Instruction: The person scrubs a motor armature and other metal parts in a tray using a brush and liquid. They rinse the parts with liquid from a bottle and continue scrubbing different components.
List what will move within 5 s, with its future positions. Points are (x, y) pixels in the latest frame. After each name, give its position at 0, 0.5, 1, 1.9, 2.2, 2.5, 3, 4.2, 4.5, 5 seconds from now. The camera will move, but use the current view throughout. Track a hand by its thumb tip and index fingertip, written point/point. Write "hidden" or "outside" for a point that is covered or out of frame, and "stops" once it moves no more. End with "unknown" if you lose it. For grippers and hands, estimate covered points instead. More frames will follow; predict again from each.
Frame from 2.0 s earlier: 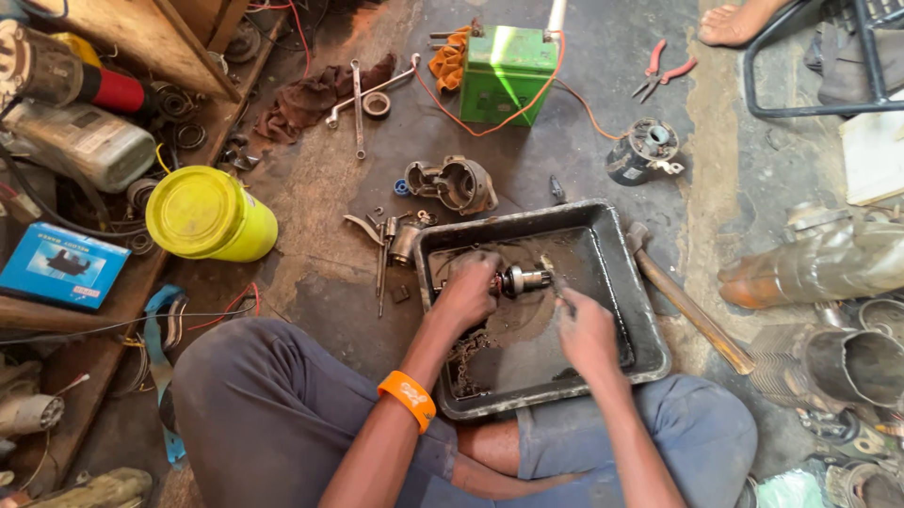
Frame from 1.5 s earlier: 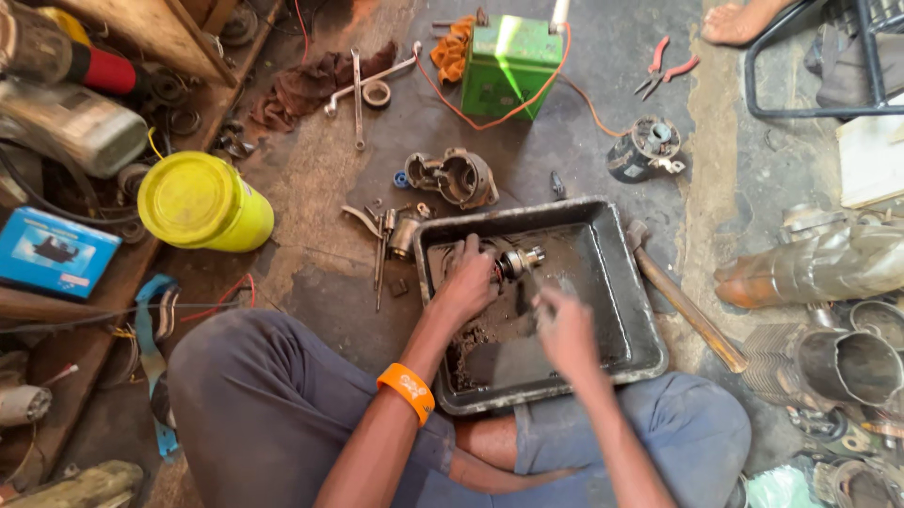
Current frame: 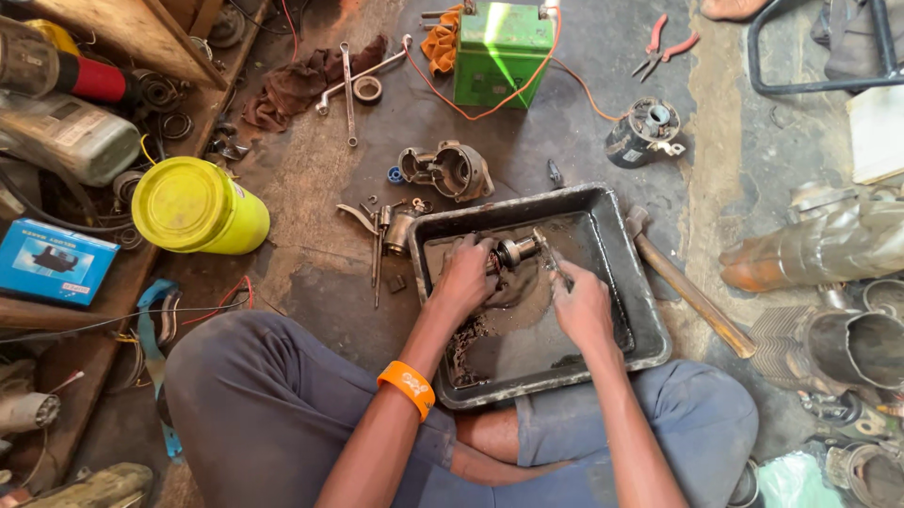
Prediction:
metal motor armature: (493, 258) (492, 256) (493, 257) (495, 257) (493, 257) (495, 254) (478, 240) (486, 259) (492, 268) (490, 268)
small scrubbing brush: (552, 260) (536, 286) (536, 280) (535, 277) (547, 258) (539, 277) (528, 292) (530, 276) (534, 317) (561, 272)
left hand: (492, 280)/(491, 246) (494, 281)/(491, 242) (492, 278)/(490, 242) (491, 279)/(492, 243) (485, 274)/(490, 243) (486, 277)/(489, 240) (479, 263)/(469, 231) (482, 279)/(474, 252) (470, 283)/(475, 249) (464, 277)/(472, 253)
right hand: (549, 282)/(551, 266) (541, 282)/(545, 270) (547, 290)/(547, 280) (544, 282)/(541, 270) (542, 279)/(544, 264) (537, 279)/(541, 264) (537, 300)/(538, 286) (544, 285)/(544, 271) (544, 321)/(547, 307) (555, 294)/(554, 281)

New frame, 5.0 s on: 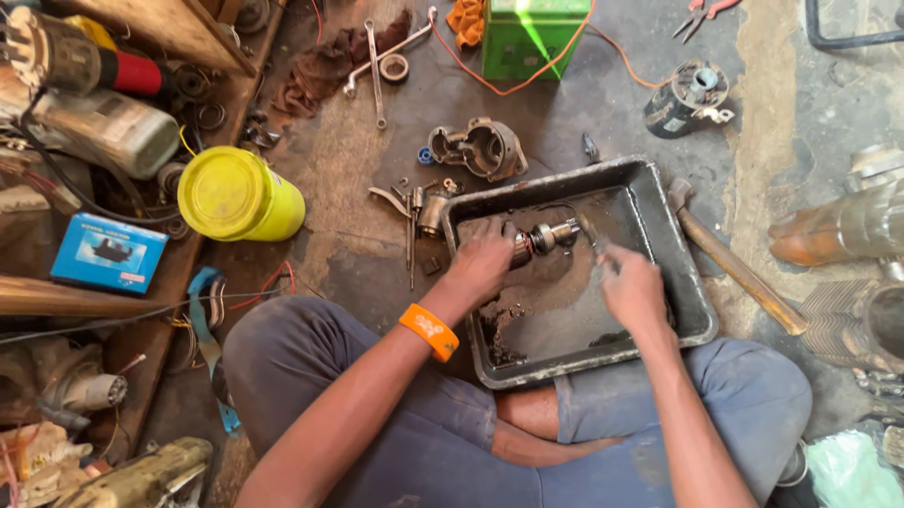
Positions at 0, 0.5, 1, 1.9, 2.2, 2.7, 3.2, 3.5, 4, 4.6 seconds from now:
small scrubbing brush: (597, 248) (578, 268) (579, 268) (582, 273) (582, 283) (593, 273) (585, 278) (595, 266) (574, 278) (598, 246)
right hand: (591, 272)/(590, 258) (585, 272)/(582, 258) (591, 275)/(586, 265) (592, 272)/(587, 258) (592, 297)/(590, 289) (590, 264)/(592, 248) (578, 271)/(583, 260) (596, 272)/(601, 260) (590, 294)/(588, 283) (595, 273)/(593, 264)

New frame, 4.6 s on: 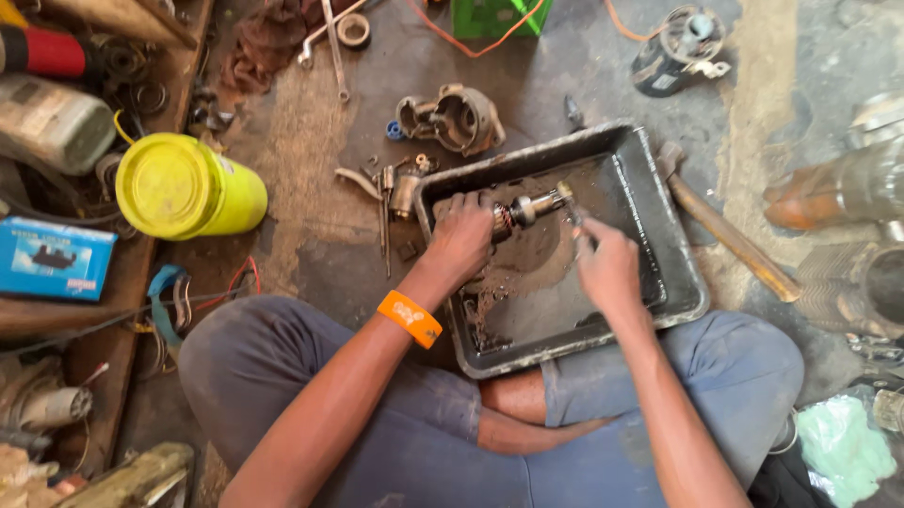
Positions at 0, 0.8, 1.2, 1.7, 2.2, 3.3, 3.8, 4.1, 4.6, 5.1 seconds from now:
metal motor armature: (501, 219) (494, 208) (495, 202) (496, 195) (500, 200) (490, 197) (496, 193) (497, 193) (498, 194) (494, 205)
small scrubbing brush: (576, 217) (573, 232) (567, 204) (559, 192) (561, 192) (563, 248) (549, 202) (548, 210) (546, 224) (545, 241)
left hand: (472, 237)/(481, 207) (473, 223)/(479, 200) (470, 218)/(479, 197) (474, 215)/(478, 199) (474, 215)/(480, 203) (472, 210)/(471, 190) (488, 177)/(478, 169) (483, 174)/(472, 172) (474, 211)/(483, 194) (476, 222)/(480, 198)
right hand: (574, 246)/(572, 236) (577, 250)/(577, 231) (570, 221)/(574, 212) (563, 213)/(567, 199) (566, 219)/(566, 211) (555, 249)/(559, 239) (539, 195)/(540, 186) (534, 191)/(533, 180) (549, 232)/(550, 217) (549, 255)/(551, 240)

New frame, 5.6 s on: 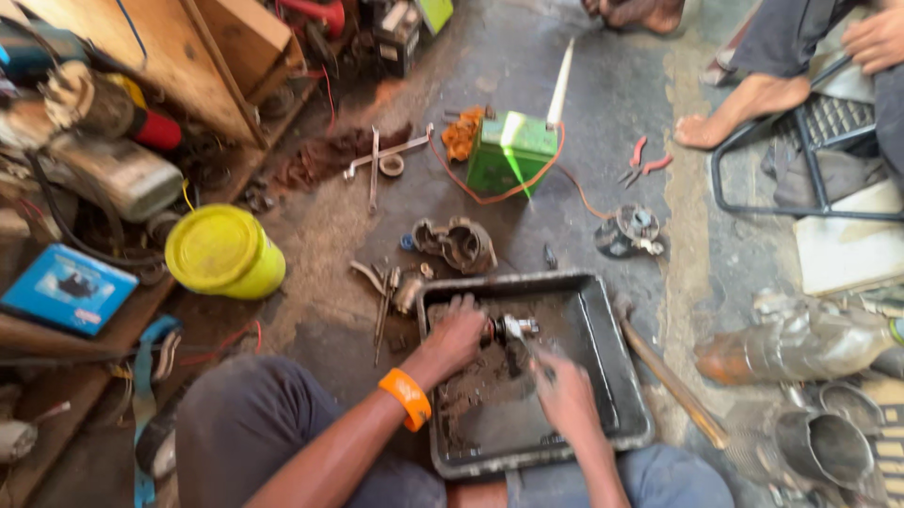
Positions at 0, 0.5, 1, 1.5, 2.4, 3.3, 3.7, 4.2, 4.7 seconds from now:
small scrubbing brush: (534, 354) (529, 338) (526, 394) (530, 347) (530, 380) (530, 371) (519, 360) (512, 336) (534, 377)
right hand: (535, 360)/(538, 349) (532, 352)/(535, 342) (526, 393)/(529, 384) (534, 361)/(534, 348) (535, 392)/(537, 380) (532, 385)/(530, 374) (519, 371)/(516, 348) (523, 359)/(521, 344) (529, 380)/(532, 368)

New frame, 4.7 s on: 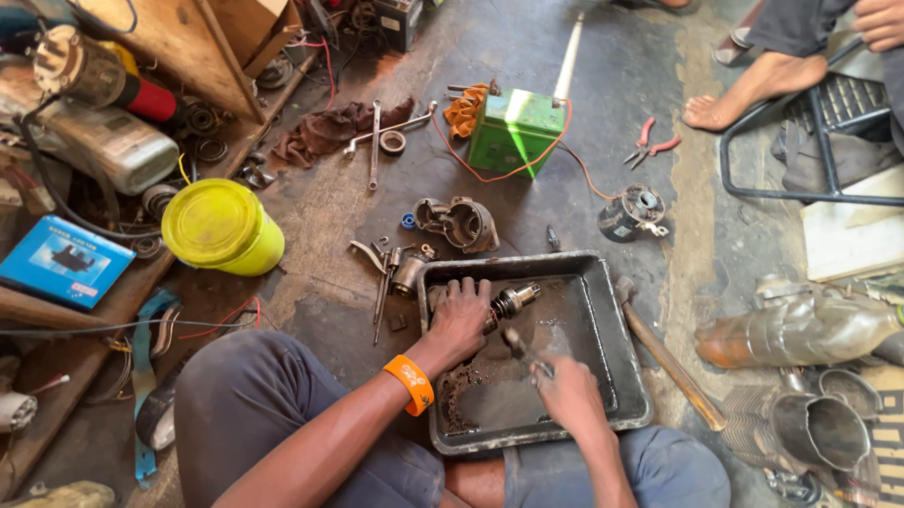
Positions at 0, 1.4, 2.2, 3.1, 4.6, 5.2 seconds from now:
metal motor armature: (493, 309) (498, 317) (488, 307) (485, 302) (522, 345) (497, 344)
small scrubbing brush: (533, 358) (508, 342) (534, 328) (502, 344) (571, 326) (568, 314)
left hand: (469, 319)/(478, 292) (472, 322)/(488, 297) (469, 315)/(477, 286) (455, 314)/(465, 284) (510, 364)/(513, 335) (487, 362)/(493, 313)
right hand: (528, 361)/(530, 350) (509, 351)/(508, 330) (533, 354)/(528, 339) (498, 347)/(493, 328) (578, 341)/(578, 326) (573, 326)/(573, 313)

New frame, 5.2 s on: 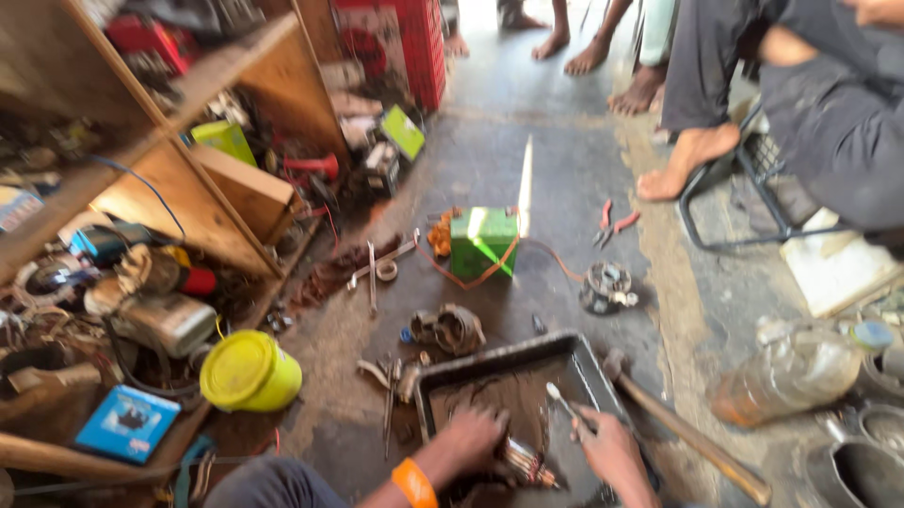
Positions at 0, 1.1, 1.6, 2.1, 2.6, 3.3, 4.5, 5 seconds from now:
metal motor armature: (510, 452) (499, 409) (492, 409) (495, 413) (492, 409) (496, 412) stops
small scrubbing brush: (571, 409) (522, 455) (539, 422) (540, 425) (540, 428) (547, 455) (544, 434) (529, 438)
left hand: (502, 473)/(501, 419) (503, 423)/(487, 396) (507, 427)/(486, 385) (504, 424)/(489, 403) (493, 421)/(482, 385) (493, 426)/(486, 385) (504, 427)/(493, 394) (502, 430)/(493, 394)
right hand: (577, 421)/(577, 407) (524, 465)/(526, 452) (540, 441)/(537, 426) (535, 434)/(531, 415) (531, 436)/(528, 419) (551, 467)/(551, 463) (538, 432)/(539, 420) (539, 433)/(535, 422)

